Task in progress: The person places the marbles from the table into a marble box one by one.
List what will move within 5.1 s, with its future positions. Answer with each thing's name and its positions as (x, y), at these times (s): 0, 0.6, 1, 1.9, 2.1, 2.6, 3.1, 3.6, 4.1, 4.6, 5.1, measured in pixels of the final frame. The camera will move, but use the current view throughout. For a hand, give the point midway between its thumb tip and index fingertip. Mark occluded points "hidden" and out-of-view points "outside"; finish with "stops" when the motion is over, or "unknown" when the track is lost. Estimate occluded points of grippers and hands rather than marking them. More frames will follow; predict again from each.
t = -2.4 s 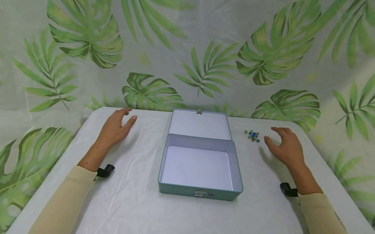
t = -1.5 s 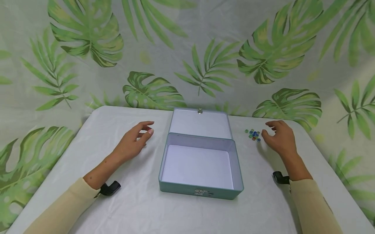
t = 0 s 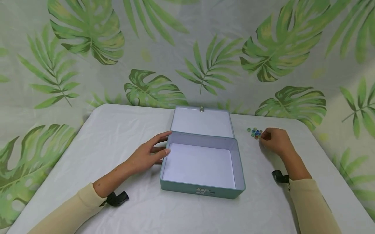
blue glass marble: (260, 137) (259, 135) (254, 133) (241, 136) (238, 139) (232, 140) (220, 165) stops
right hand: (262, 139) (261, 136) (256, 135) (242, 138) (239, 139) (234, 140) (240, 135) (249, 131) (257, 131) (261, 134) (261, 135)

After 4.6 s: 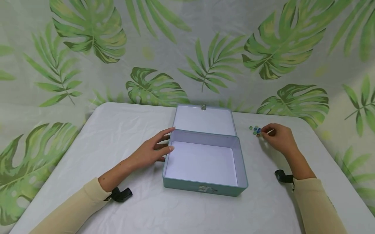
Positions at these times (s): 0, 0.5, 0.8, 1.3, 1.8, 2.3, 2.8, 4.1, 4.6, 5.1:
yellow-green glass marble: hidden hidden hidden (261, 134) (261, 135) (260, 136) (257, 131) (230, 138) (214, 163) (214, 163)
right hand: (263, 132) (263, 133) (262, 134) (262, 134) (262, 136) (262, 138) (258, 132) (232, 140) (225, 142) (242, 130)

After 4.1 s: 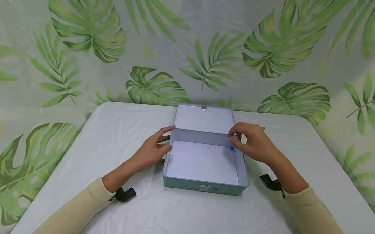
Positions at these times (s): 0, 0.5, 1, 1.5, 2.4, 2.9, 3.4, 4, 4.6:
yellow-green glass marble: (229, 137) (223, 168) stops
red glass marble: hidden hidden hidden hidden (255, 136) (253, 134) (248, 133) (242, 137) (236, 147)
right hand: (232, 139) (225, 141) (242, 129) (254, 129) (257, 137) (256, 136) (250, 134) (244, 138) (238, 149)

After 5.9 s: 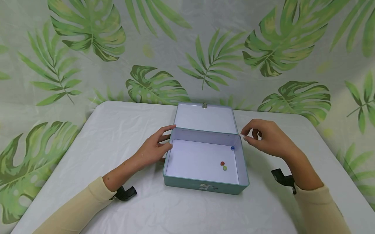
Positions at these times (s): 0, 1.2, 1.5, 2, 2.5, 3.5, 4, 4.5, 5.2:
green glass marble: (255, 130) (255, 130) (255, 131) (253, 136) (251, 135) (241, 138) (233, 146) (229, 147) (197, 168)
right hand: (246, 137) (258, 131) (257, 133) (256, 137) (254, 137) (244, 140) (237, 147) (233, 148) (246, 135)

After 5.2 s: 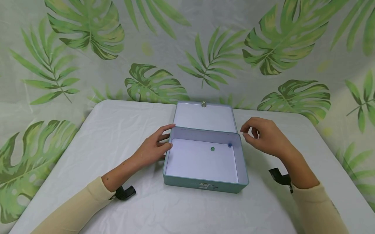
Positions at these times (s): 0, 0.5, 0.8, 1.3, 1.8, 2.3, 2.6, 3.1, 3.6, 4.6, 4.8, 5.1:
dark blue glass marble: (259, 129) (259, 129) (259, 129) (259, 129) (257, 130) (254, 135) (249, 132) (240, 130) (227, 139) (201, 159) stops
right hand: (246, 134) (255, 127) (259, 126) (260, 130) (259, 132) (256, 136) (251, 132) (242, 132) (230, 141) (243, 128) (250, 126) (255, 125)

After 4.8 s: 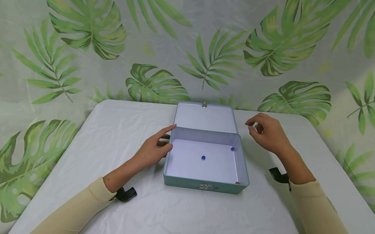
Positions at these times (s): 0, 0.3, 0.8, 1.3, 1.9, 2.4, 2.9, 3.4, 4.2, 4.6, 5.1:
light blue glass marble: hidden (262, 130) (262, 130) (262, 131) (261, 136) (256, 130) (247, 129) (237, 131) (214, 162) stops
right hand: (250, 127) (255, 126) (263, 129) (263, 131) (263, 137) (258, 132) (249, 130) (240, 133) (234, 134) (244, 128) (252, 127)

